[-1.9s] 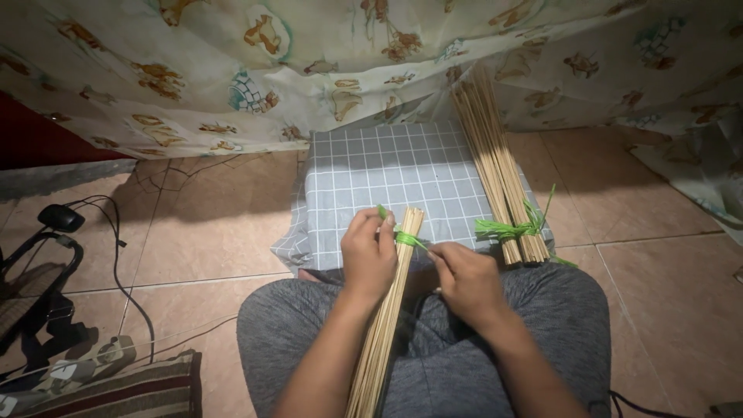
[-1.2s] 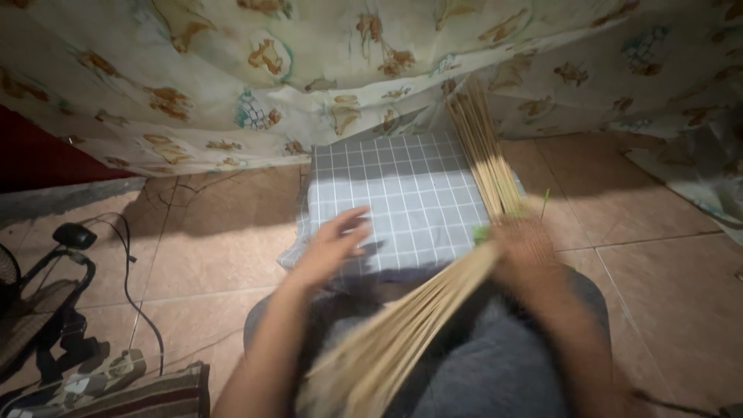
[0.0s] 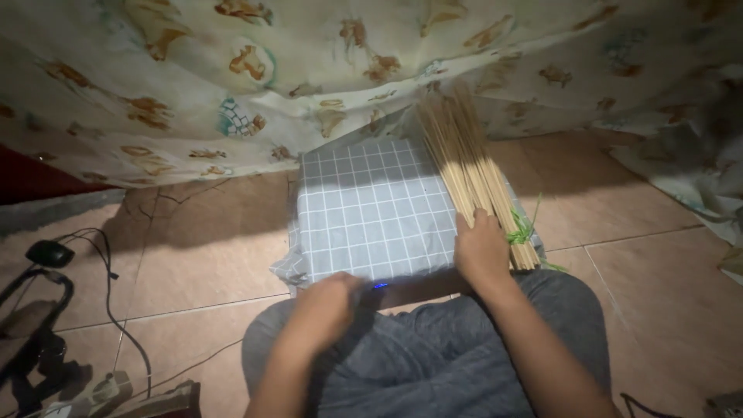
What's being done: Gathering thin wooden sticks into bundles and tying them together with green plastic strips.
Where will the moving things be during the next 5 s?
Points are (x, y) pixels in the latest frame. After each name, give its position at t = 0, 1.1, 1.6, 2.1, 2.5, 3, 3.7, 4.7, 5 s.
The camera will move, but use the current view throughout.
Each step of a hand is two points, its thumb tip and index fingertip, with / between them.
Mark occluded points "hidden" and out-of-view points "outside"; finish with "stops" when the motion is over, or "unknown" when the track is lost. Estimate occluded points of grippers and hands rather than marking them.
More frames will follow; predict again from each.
bundle of thin wooden sticks: (447, 174) (497, 131) (497, 131) (497, 131) (497, 131) (497, 131) (449, 145) (329, 131) (327, 154)
green plastic strip: hidden (482, 220) (482, 220) (482, 220) (482, 220) (482, 220) (443, 236) (409, 244) (393, 256)
right hand: (458, 239)/(459, 218) (429, 251)/(427, 238) (435, 272)/(428, 260) (430, 301)/(430, 291) (449, 294)/(439, 272) (457, 288)/(443, 271) (450, 221)/(469, 202) (414, 256)/(402, 229) (430, 249)/(418, 223)

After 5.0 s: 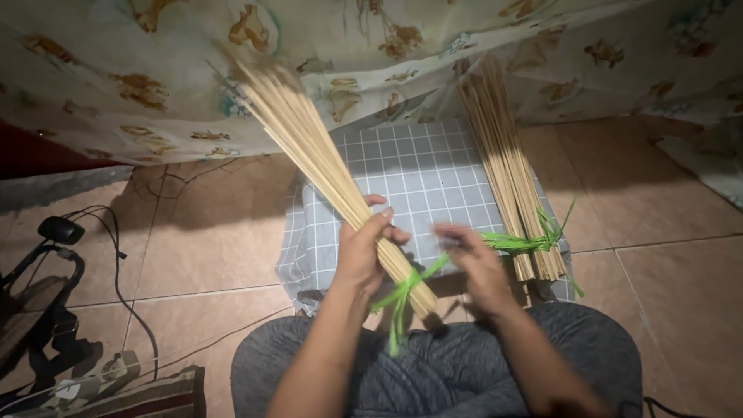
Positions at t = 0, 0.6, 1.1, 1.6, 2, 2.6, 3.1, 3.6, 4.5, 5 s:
bundle of thin wooden sticks: (331, 180) (275, 159) (287, 168) (318, 169) (275, 170) (218, 141) (227, 157) (217, 169) (356, 202) (337, 217)
green plastic strip: (409, 284) (402, 265) (411, 264) (407, 283) (405, 274) (395, 267) (416, 267) (511, 168) (477, 185) (477, 185)
left hand: (390, 210)/(380, 196) (374, 208)/(363, 192) (376, 206)/(364, 195) (388, 207)/(384, 187) (368, 200)/(369, 181) (362, 186)/(361, 167) (356, 188)/(353, 177) (307, 202)/(299, 195) (382, 226)/(385, 226) (355, 223)/(339, 216)
right hand: (450, 262)/(438, 229) (420, 288)/(415, 289) (412, 276)/(405, 272) (417, 325)/(442, 311) (419, 315)/(443, 299) (465, 228)/(479, 229) (399, 289)/(399, 272) (485, 168)/(490, 163) (379, 281)/(392, 229) (362, 270)/(380, 233)

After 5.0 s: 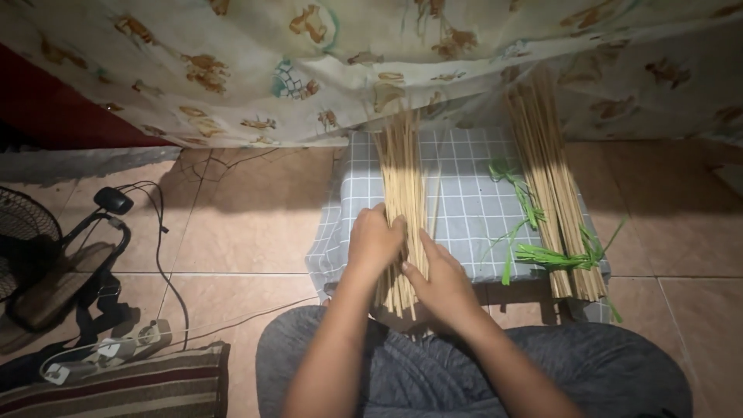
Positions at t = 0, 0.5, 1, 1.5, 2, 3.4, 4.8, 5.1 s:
bundle of thin wooden sticks: (402, 209) (400, 211) (409, 201) (428, 197) (439, 175) stops
bundle of thin wooden sticks: (555, 192) (555, 192) (555, 192) (555, 192) (574, 193) (401, 146) (291, 160) (305, 159)
green plastic strip: (585, 259) (585, 259) (585, 259) (585, 259) hidden (473, 277) (433, 256) (436, 263)
left hand: (403, 219)/(386, 211) (376, 218)/(372, 218) (381, 213)/(371, 215) (395, 218)/(384, 206) (283, 303)/(275, 310) (460, 199)/(451, 197) (380, 191)/(385, 200) (385, 190)/(390, 195)
right hand: (404, 266)/(423, 232) (419, 255)/(427, 236) (419, 249)/(419, 236) (425, 244)/(427, 220) (602, 236)/(614, 227) (495, 246)/(476, 225) (430, 301)/(432, 299) (455, 277)/(446, 263)

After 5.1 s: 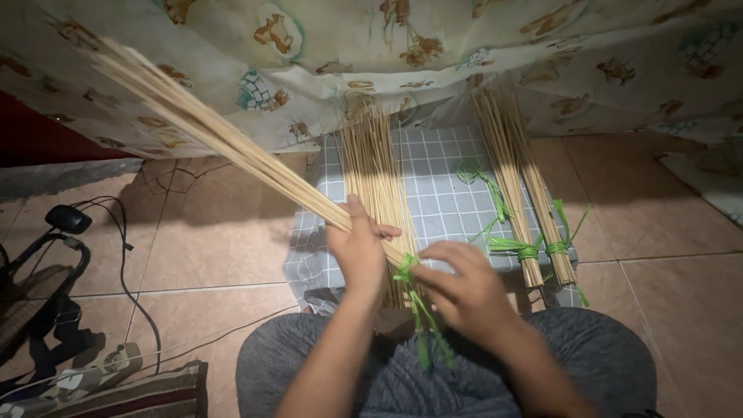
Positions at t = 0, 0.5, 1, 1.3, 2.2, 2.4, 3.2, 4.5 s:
bundle of thin wooden sticks: (267, 172) (351, 179) (295, 179) (328, 166) (324, 181) (343, 182) (390, 195) (388, 201)
green plastic strip: (406, 269) (423, 279) (419, 288) (419, 337) (507, 105) (491, 206) (482, 228) (482, 228)
left hand: (350, 199)/(356, 204) (382, 192)/(389, 205) (354, 200)/(377, 212) (386, 205)/(400, 223) (376, 211)/(386, 225) (391, 215)/(399, 235) (426, 217)/(405, 226) (367, 232)/(354, 212)
right hand: (425, 283)/(415, 269) (443, 260)/(448, 250) (509, 211)/(454, 221) (402, 300)/(395, 300) (575, 65)/(565, 76) (518, 132)/(515, 143) (416, 276)/(431, 232) (390, 249)/(401, 219)

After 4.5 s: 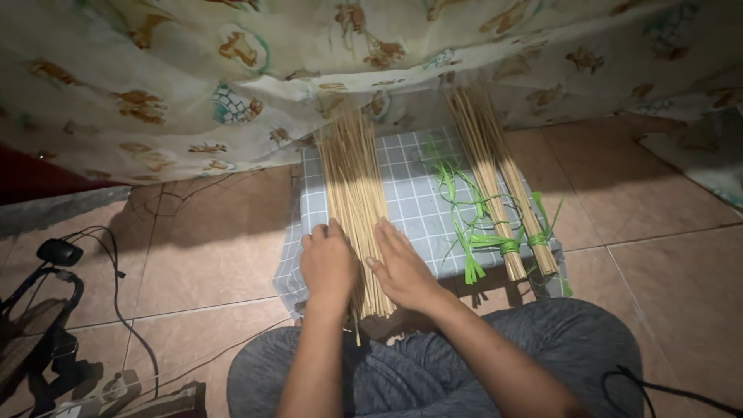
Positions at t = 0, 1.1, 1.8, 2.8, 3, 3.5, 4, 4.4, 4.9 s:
bundle of thin wooden sticks: (512, 183) (564, 156) (318, 203) (261, 184) (244, 193) (285, 188) (308, 201) (348, 205) (334, 199)
green plastic strip: (539, 238) (602, 226) (435, 287) (399, 271) (384, 273) (391, 283) (379, 294) (380, 310) (376, 310)
left hand: (345, 242)/(332, 224) (394, 228)/(376, 205) (390, 231)/(402, 219) (367, 221)/(363, 230) (352, 222)/(355, 231) (351, 212)/(353, 228) (359, 215)/(361, 223) (374, 219)/(375, 227) (360, 220)/(369, 222)
right hand: (367, 257)/(378, 226) (617, 231)/(630, 190) (445, 270)/(424, 238) (419, 280)/(421, 281) (402, 292)/(400, 291) (413, 277)/(412, 277) (402, 289)/(391, 283) (410, 295)/(403, 299) (405, 297)/(393, 290)

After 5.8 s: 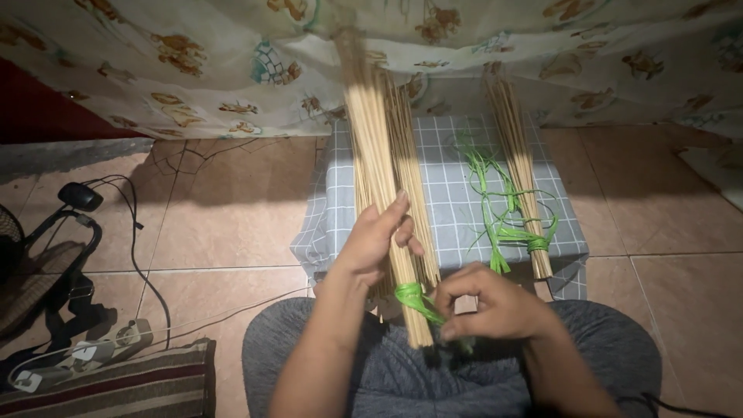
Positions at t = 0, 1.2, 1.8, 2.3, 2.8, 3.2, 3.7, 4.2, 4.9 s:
bundle of thin wooden sticks: (398, 171) (398, 171) (398, 171) (398, 171) (398, 171) (398, 171) (386, 193) (381, 193) (387, 190)
bundle of thin wooden sticks: (380, 180) (285, 159) (318, 165) (219, 181) (359, 152) (439, 189) (427, 191) (416, 189) (435, 189)
bundle of thin wooden sticks: (521, 183) (521, 183) (521, 183) (521, 183) (521, 183) (521, 183) (521, 183) (521, 183) (530, 169)
green plastic strip: (410, 295) (419, 243) (441, 263) (535, 220) (514, 184) stops
green plastic strip: (535, 243) (535, 243) (535, 243) (535, 243) (535, 243) (535, 243) (535, 243) (535, 243) (516, 231)
left hand: (401, 189)/(409, 216) (358, 182)/(373, 193) (351, 184)/(380, 197) (278, 172)/(306, 191) (411, 184)/(430, 210) (428, 216)/(398, 185) (378, 220)/(352, 209) (377, 221)/(358, 215) (399, 219)/(375, 201)
right hand: (430, 339)/(445, 327) (432, 264)/(436, 263) (482, 225)/(455, 215) (499, 225)/(509, 226) (451, 235)/(456, 204) (445, 265)/(437, 252) (429, 230)/(451, 207) (422, 232)/(433, 207) (532, 208)/(532, 194)

